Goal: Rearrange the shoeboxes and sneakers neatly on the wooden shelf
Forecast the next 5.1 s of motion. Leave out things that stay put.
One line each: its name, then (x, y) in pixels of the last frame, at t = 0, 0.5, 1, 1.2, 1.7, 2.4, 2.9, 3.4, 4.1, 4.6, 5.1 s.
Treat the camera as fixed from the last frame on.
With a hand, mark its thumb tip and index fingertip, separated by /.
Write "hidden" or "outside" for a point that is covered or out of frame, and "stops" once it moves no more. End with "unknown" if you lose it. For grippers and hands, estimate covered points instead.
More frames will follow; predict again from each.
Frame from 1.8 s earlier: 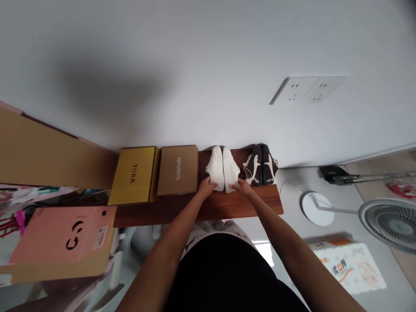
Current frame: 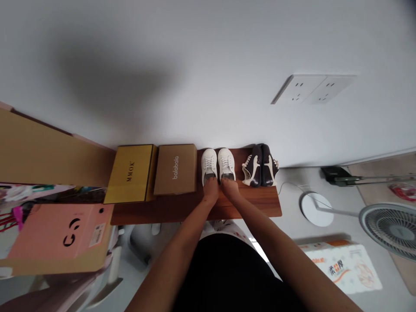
yellow MMOK shoebox: (131, 173) (131, 173) (131, 173) (131, 173) (131, 173) (131, 173) (131, 173) (131, 173) (131, 173) (131, 173) (118, 177)
brown balabala shoebox: (176, 169) (176, 169) (176, 169) (176, 169) (176, 169) (176, 169) (176, 169) (176, 169) (176, 169) (176, 169) (174, 177)
left hand: (215, 181)/(218, 183) (222, 185)/(223, 178) (251, 187)/(248, 180) (252, 187)/(250, 181) (252, 186)/(251, 181) (251, 181)/(251, 181) (252, 181)/(252, 182) (254, 182)/(253, 181) (227, 189)/(227, 191) (126, 202)/(127, 202) unknown
right hand: (224, 183)/(223, 185) (231, 186)/(230, 184) (265, 182)/(268, 182) (265, 182)/(269, 182) (265, 184)/(269, 182) (262, 183)/(262, 182) (261, 181)/(261, 181) (260, 181)/(260, 180) (248, 187)/(249, 182) (190, 196)/(192, 199) (180, 195)/(190, 193)

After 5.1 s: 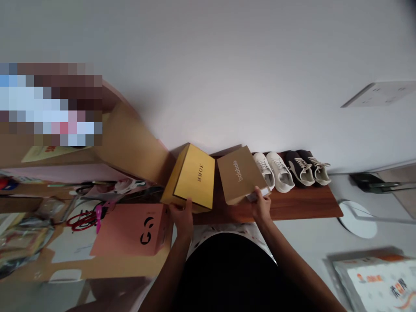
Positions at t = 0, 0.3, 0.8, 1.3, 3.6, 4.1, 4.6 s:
black sneaker with cream laces: (300, 168) (300, 168) (300, 168) (300, 168) (291, 164) (297, 166) (303, 167)
right hand: (255, 188)/(258, 188) (236, 197)/(247, 189) (233, 196)/(228, 194) (238, 202)/(233, 197) (316, 177)/(313, 177) (326, 174)/(325, 177) (320, 192)/(317, 190)

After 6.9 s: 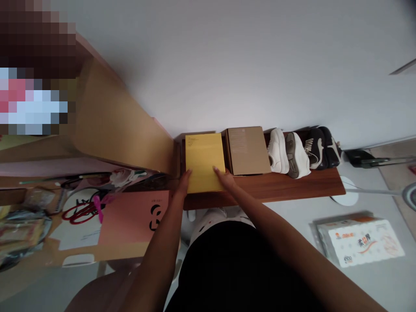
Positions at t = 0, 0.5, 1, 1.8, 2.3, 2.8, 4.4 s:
right hand: (214, 169)/(219, 169) (213, 173)/(214, 172) (211, 174)/(215, 165) (207, 177)/(214, 162) (217, 176)/(222, 161) (231, 174)/(228, 162) (239, 161)/(242, 154)

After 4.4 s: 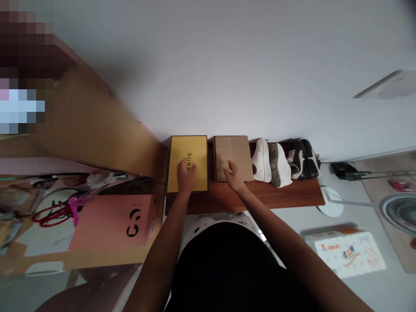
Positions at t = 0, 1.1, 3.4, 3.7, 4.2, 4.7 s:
left hand: (194, 164)/(187, 159) (217, 165)/(217, 166) (219, 171)/(213, 167) stops
right hand: (223, 169)/(227, 162) (247, 167)/(247, 164) (257, 170)/(252, 165) (248, 170)/(244, 166) (243, 169)/(243, 164) (249, 175)/(249, 168)

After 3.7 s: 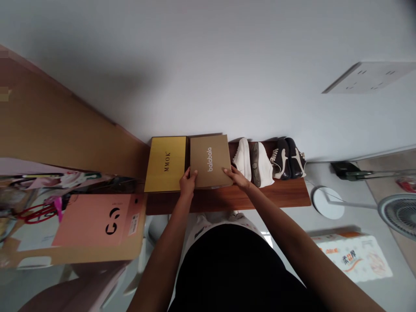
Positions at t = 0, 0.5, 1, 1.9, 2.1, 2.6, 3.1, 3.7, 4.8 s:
white sneaker: (261, 165) (261, 165) (261, 165) (259, 163) (262, 162) (260, 162) (256, 159) stops
left hand: (196, 171)/(191, 167) (196, 170)/(192, 166) (198, 171)/(192, 165) (244, 180)/(240, 175) (244, 178)/(242, 174) (244, 179)/(245, 175) (243, 173)/(244, 173) (244, 174)/(244, 172) (284, 176)/(279, 173)
right hand: (224, 170)/(223, 167) (221, 169)/(225, 164) (228, 175)/(230, 168) (262, 183)/(265, 181) (262, 181)/(267, 181) (258, 182)/(259, 178) (255, 178)/(255, 175) (253, 177)/(252, 174) (292, 174)/(294, 170)

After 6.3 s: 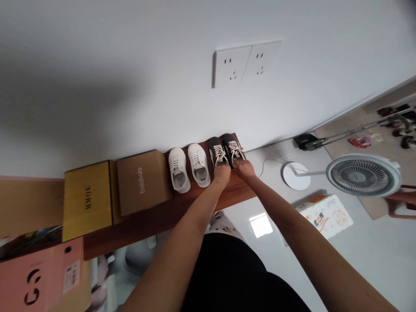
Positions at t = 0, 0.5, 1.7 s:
yellow MMOK shoebox: (89, 199) (89, 199) (82, 214)
left hand: (230, 173)/(227, 169) (218, 181)/(219, 180) (102, 244)/(105, 238)
right hand: (234, 170)/(236, 167) (227, 174)/(225, 171) (143, 223)/(145, 215)

